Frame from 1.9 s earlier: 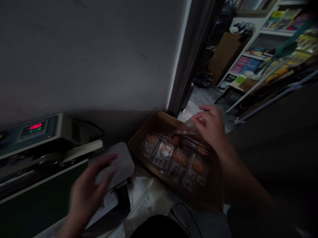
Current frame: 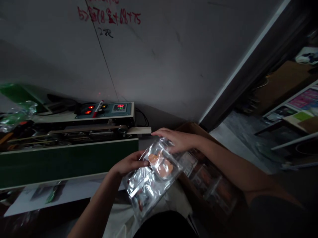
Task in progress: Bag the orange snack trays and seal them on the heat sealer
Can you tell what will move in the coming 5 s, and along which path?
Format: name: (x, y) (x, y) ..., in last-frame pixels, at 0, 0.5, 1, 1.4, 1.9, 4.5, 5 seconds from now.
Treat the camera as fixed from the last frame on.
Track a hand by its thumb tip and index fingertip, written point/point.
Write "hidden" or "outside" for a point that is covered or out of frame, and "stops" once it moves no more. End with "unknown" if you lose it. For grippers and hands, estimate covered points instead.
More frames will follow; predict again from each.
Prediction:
bagged orange snack tray: (152, 178) (148, 180) (143, 160) (143, 160) (146, 161) (42, 174) outside
left hand: (149, 165)/(154, 159) (142, 167)/(147, 163) unknown
right hand: (165, 147)/(153, 139) (167, 130)/(160, 123) (140, 133)/(148, 135) (158, 133)/(156, 130) (153, 140)/(151, 135) unknown

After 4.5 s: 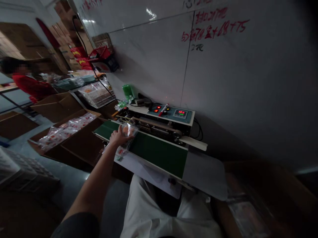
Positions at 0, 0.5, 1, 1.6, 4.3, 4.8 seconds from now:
bagged orange snack tray: (125, 139) (108, 136) (130, 164) (194, 177) (114, 135) (114, 135)
left hand: (133, 136)/(119, 126) (109, 133)/(106, 136) (126, 165)/(124, 158) (185, 163)/(181, 163) (124, 156)/(121, 151) outside/(302, 218)

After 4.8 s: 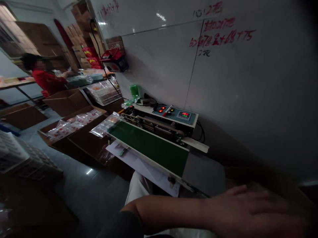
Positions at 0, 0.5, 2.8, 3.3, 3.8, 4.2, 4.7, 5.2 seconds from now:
bagged orange snack tray: hidden (210, 184) (158, 142) (158, 142) (158, 142) (158, 142) (158, 142) hidden
bagged orange snack tray: hidden hidden hidden hidden (308, 223) outside (214, 183) (192, 172)
left hand: outside/(295, 218) (206, 176)/(208, 163) unknown

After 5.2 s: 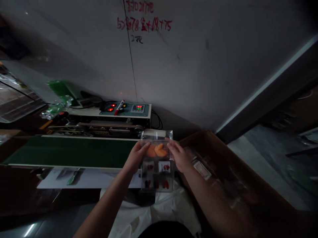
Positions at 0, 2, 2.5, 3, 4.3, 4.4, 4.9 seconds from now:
bagged orange snack tray: hidden (240, 178) (248, 179) (218, 182) (152, 173) (151, 175) (159, 163)
right hand: (170, 140)/(168, 137) (254, 188)/(256, 186) (259, 185)/(257, 185) unknown

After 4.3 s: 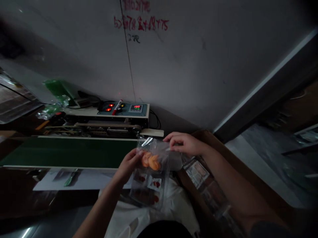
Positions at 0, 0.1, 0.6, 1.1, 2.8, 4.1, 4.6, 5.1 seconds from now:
bagged orange snack tray: (150, 174) (149, 177) (157, 164) (153, 164) (152, 162) hidden hidden hidden
bagged orange snack tray: hidden hidden hidden hidden hidden hidden (238, 184) (243, 166)
left hand: (143, 154)/(144, 155) (141, 152)/(143, 154) (142, 147)/(142, 150) (141, 143)/(141, 145) unknown
right hand: (171, 151)/(173, 150) (173, 142)/(172, 141) (165, 151)/(166, 140) (162, 150)/(166, 138) (164, 142)/(164, 137) (228, 178)/(226, 175) (257, 196)/(255, 196) (268, 174)/(268, 175)

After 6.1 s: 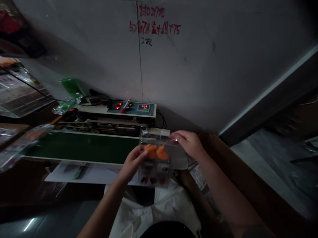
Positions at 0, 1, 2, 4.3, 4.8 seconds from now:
bagged orange snack tray: (155, 162) (171, 146) (165, 147) hidden (72, 128)
bagged orange snack tray: (242, 215) (242, 215) (242, 215) (258, 206) (190, 169)
left hand: (148, 152)/(148, 152) (154, 142)/(153, 143) (149, 135)/(147, 136) unknown
right hand: (174, 132)/(170, 137) (172, 147)/(177, 136) (168, 144)/(171, 134) (263, 204)/(266, 207) (212, 148)/(213, 148)

